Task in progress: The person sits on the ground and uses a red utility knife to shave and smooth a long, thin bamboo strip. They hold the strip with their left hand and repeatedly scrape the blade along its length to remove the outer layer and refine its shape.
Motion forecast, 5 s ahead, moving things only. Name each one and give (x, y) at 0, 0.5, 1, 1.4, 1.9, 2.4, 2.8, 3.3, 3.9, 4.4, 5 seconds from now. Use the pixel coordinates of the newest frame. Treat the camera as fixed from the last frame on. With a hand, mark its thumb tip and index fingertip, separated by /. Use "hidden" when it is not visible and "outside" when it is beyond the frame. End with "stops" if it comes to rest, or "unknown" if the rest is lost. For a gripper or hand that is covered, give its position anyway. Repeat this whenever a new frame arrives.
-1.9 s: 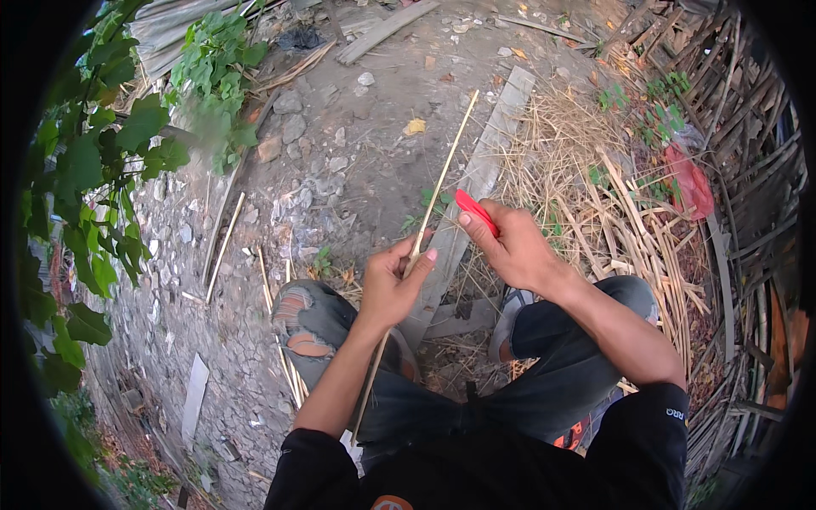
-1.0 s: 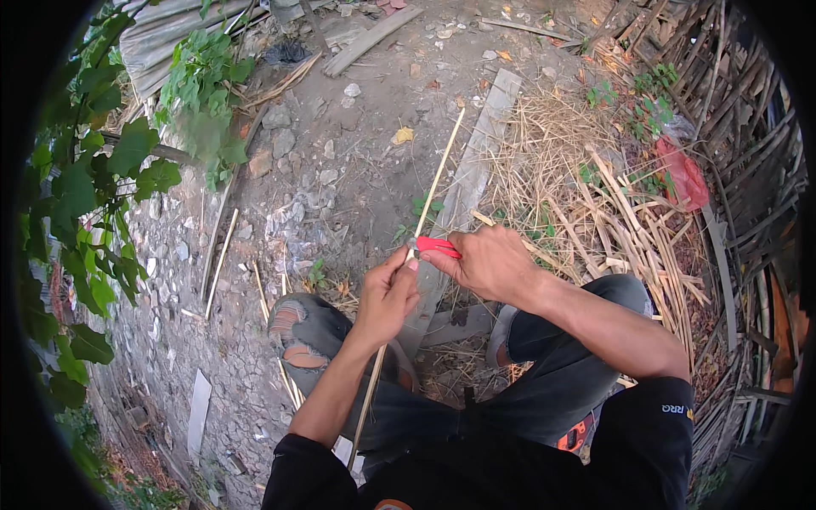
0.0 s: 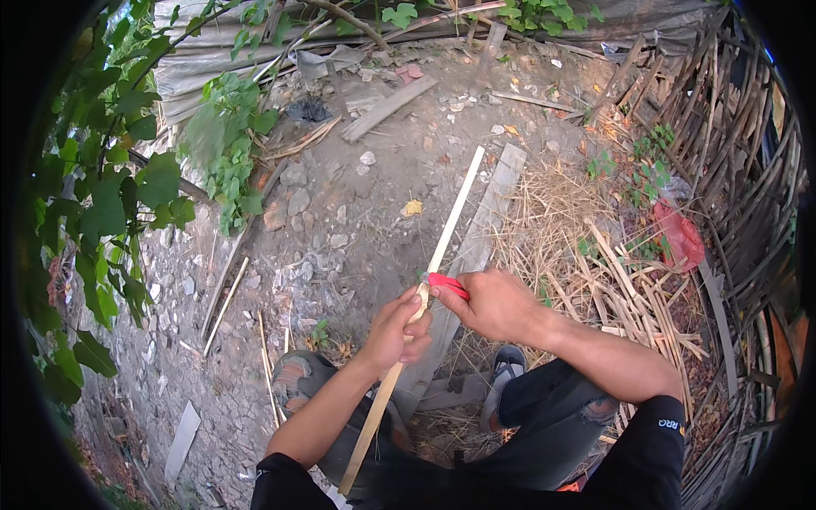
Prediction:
long thin bamboo strip: (422, 296) (437, 323) (417, 310) (433, 353) (417, 323) (413, 329) (414, 336) (406, 310) (432, 353) (414, 304) (434, 353)
red utility knife: (451, 287) (533, 192) (447, 299) (567, 181) (445, 311) (516, 243) (497, 225) (452, 286) (553, 183) (451, 294) (559, 175)
left hand: (416, 299)/(434, 294) (427, 331)/(448, 320) (410, 318)/(426, 307) (424, 350)/(447, 339) (410, 328)/(431, 311) (420, 337)/(425, 314) (419, 346)/(420, 319) (390, 309)/(416, 298) (413, 346)/(431, 331) (407, 313)/(417, 294) (422, 353)/(438, 339)
right hand: (441, 294)/(465, 298) (521, 195)/(537, 222) (441, 296)/(468, 303) (548, 184)/(561, 217) (444, 308)/(470, 307) (500, 247)/(519, 269) (489, 225)/(509, 252) (442, 291)/(467, 302) (536, 191)/(550, 222) (442, 302)/(455, 297) (532, 182)/(542, 216)

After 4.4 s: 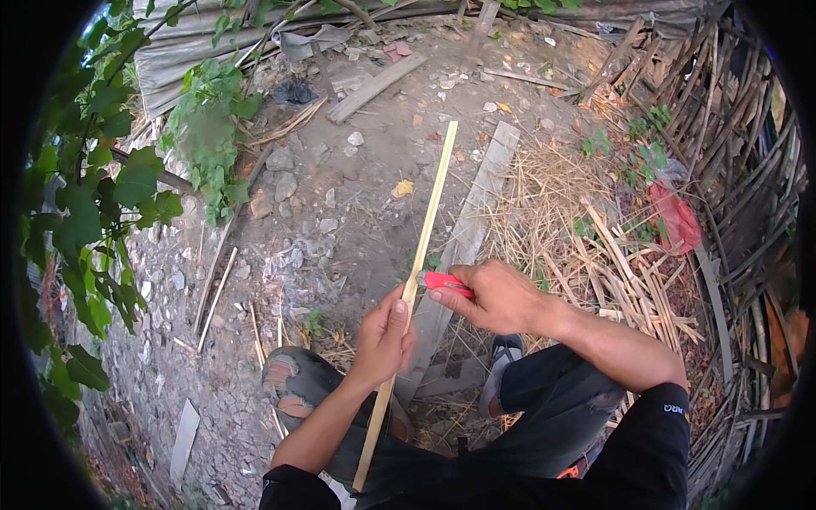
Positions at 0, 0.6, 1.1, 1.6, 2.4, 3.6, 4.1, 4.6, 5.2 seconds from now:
long thin bamboo strip: (409, 293) (432, 345) (404, 308) (432, 345) (403, 323) (408, 329) (408, 331) (410, 325) (407, 335)
red utility knife: (449, 283) (560, 155) (437, 298) (576, 154) (436, 318) (461, 270) (540, 189) (464, 278) (540, 198)
left hand: (402, 304)/(412, 282) (420, 347)/(436, 330) (405, 313)/(409, 290) (426, 351)/(436, 327) (402, 327)/(425, 307) (410, 334)/(429, 318) (412, 337)/(432, 319) (416, 332)/(428, 310) (418, 344)/(427, 315)
right hand: (440, 293)/(453, 286) (532, 161)/(542, 197) (428, 306)/(449, 303) (557, 159)/(566, 194) (431, 307)/(461, 308) (453, 263)/(476, 273) (531, 186)/(544, 220) (452, 290)/(476, 288) (523, 193)/(535, 223)

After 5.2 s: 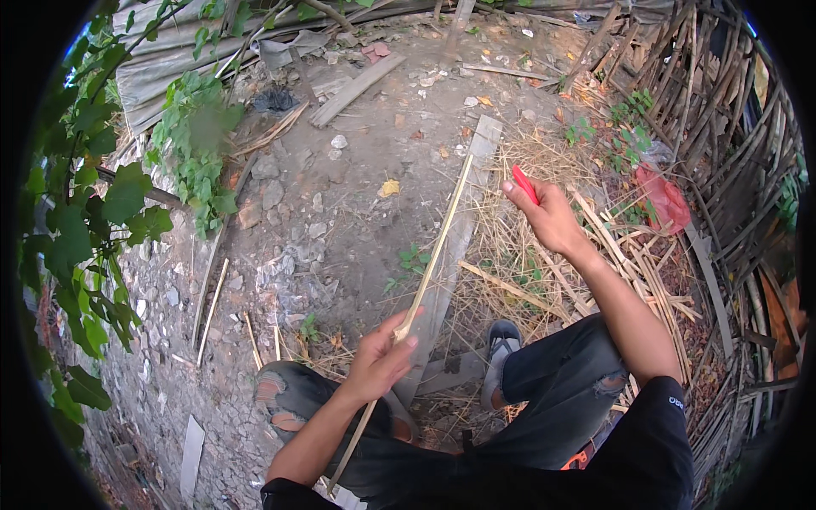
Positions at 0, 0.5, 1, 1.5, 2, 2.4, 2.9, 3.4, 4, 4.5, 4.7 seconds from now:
long thin bamboo strip: (403, 331) (414, 336) (401, 315) (406, 328) (404, 334) (398, 337) (406, 349) (397, 333) (401, 339) (394, 330) (393, 333)
red utility knife: (525, 186) (489, 209) (428, 303) (468, 216) (477, 211) (468, 229) (511, 181) (455, 250) (486, 210) (437, 287) (454, 233)
left hand: (414, 339)/(421, 310) (418, 341)/(438, 318) (404, 321)/(417, 300) (410, 332)/(420, 306) (410, 336)/(418, 309) (414, 340)/(411, 310) (421, 349)/(420, 318) (415, 332)/(407, 303) (419, 335)/(409, 311) (411, 327)/(402, 302) (409, 329)/(401, 304)
right hand: (509, 182)/(523, 211) (461, 216)/(466, 232) (422, 298)/(449, 298) (454, 226)/(484, 246) (456, 233)/(482, 247) (453, 243)/(482, 252) (494, 183)/(516, 213) (447, 253)/(479, 264) (472, 213)/(502, 236) (426, 295)/(457, 295) (447, 234)/(478, 251)

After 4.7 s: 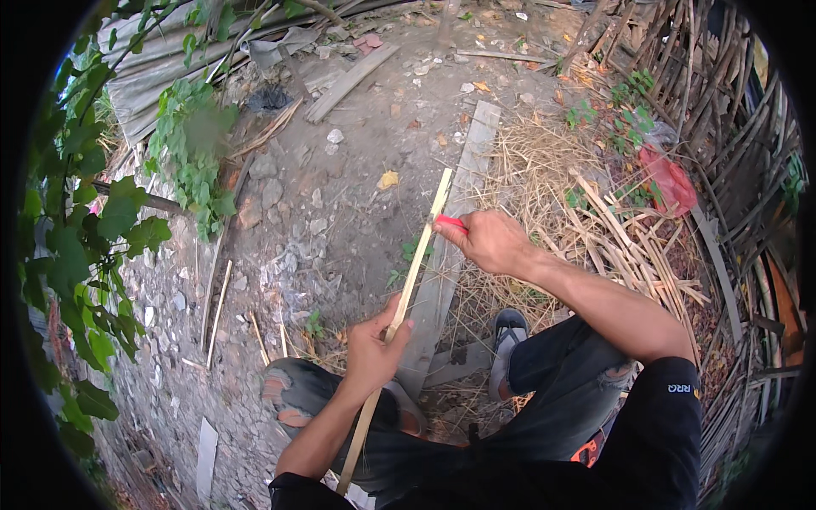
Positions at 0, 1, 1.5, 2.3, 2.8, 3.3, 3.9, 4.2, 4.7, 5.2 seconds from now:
long thin bamboo strip: (394, 329) (352, 262) (441, 246) (418, 223) (414, 210) (417, 210) (407, 220) (418, 217) (404, 217) (394, 214)
red utility knife: (453, 224) (445, 252) (489, 197) (427, 280) (432, 232) (424, 236) (422, 235) (422, 243) (414, 268) (424, 262)
left hand: (410, 325)/(401, 300) (338, 267)/(342, 256) (386, 289)/(432, 284) (394, 300)/(404, 275) (395, 287)/(409, 261) (381, 293)/(407, 267) (387, 293)/(407, 269) (378, 301)/(405, 274) (386, 295)/(402, 282) (388, 297)/(396, 282)
right hand: (445, 226)/(479, 242) (421, 262)/(424, 281) (470, 172)/(466, 199) (420, 291)/(445, 282) (423, 242)/(451, 235) (421, 242)/(433, 274) (413, 248)/(444, 238) (416, 250)/(428, 264) (409, 278)/(429, 272) (418, 272)/(439, 270)

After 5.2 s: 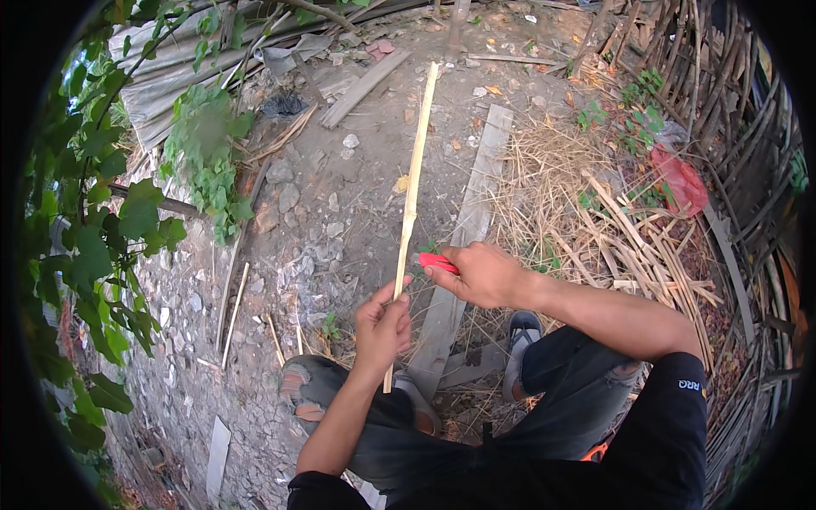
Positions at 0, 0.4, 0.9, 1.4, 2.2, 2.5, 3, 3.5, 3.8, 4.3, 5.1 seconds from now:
long thin bamboo strip: (409, 215) (418, 223) (427, 219) (425, 211) (429, 214) (421, 208) (427, 208) (447, 221) (461, 234) (389, 212) (488, 254)
red utility knife: (439, 263) (424, 289) (441, 238) (431, 239) (435, 238) (453, 219) (445, 228) (450, 241) (461, 260) (440, 263) (516, 208)
left hand: (404, 296)/(412, 282) (410, 302)/(418, 302) (411, 301)/(425, 280) (404, 304)/(420, 279) (400, 306)/(422, 280) (403, 299)/(414, 274) (421, 306)/(410, 278) (424, 312)/(417, 284) (425, 320)/(421, 297) (436, 300)/(437, 289) (445, 333)/(466, 317)
right hand: (433, 272)/(454, 270) (421, 298)/(444, 294) (432, 248)/(455, 243) (425, 250)/(445, 267) (436, 222)/(461, 259) (439, 224)/(464, 250) (424, 249)/(439, 249) (460, 253)/(461, 249) (485, 257)/(477, 252) (417, 282)/(424, 272) (524, 211)/(508, 203)

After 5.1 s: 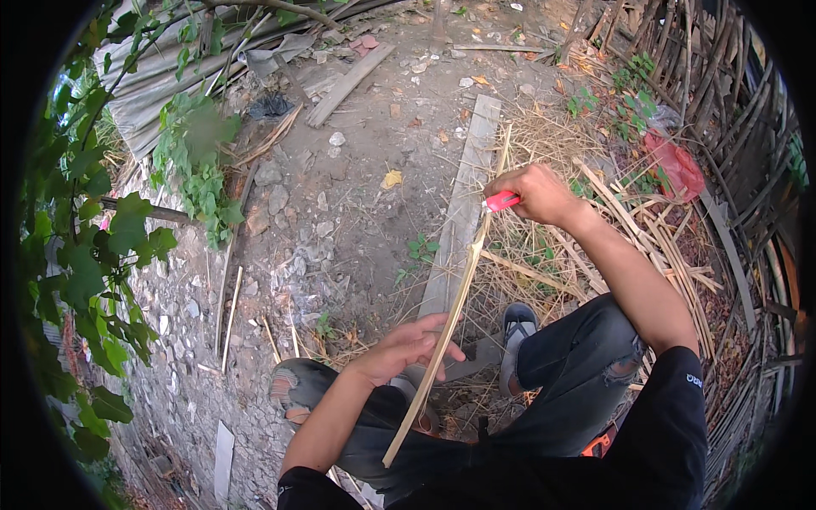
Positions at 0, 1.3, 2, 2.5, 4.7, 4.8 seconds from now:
long thin bamboo strip: (476, 249) (400, 291) (398, 293) (395, 291) (392, 284) (392, 284)
red utility knife: (504, 200) (426, 286) (424, 285) (417, 285) (417, 270) (416, 274)
left hand: (430, 332)/(454, 314) (424, 298)/(406, 263) (424, 291)/(414, 280) (421, 290)/(406, 292) (404, 287)/(408, 272) (404, 286)/(408, 271)
right hand: (512, 203)/(495, 195) (436, 297)/(445, 293) (433, 296)/(448, 296) (440, 293)/(445, 294) (416, 273)/(409, 266) (417, 273)/(410, 266)

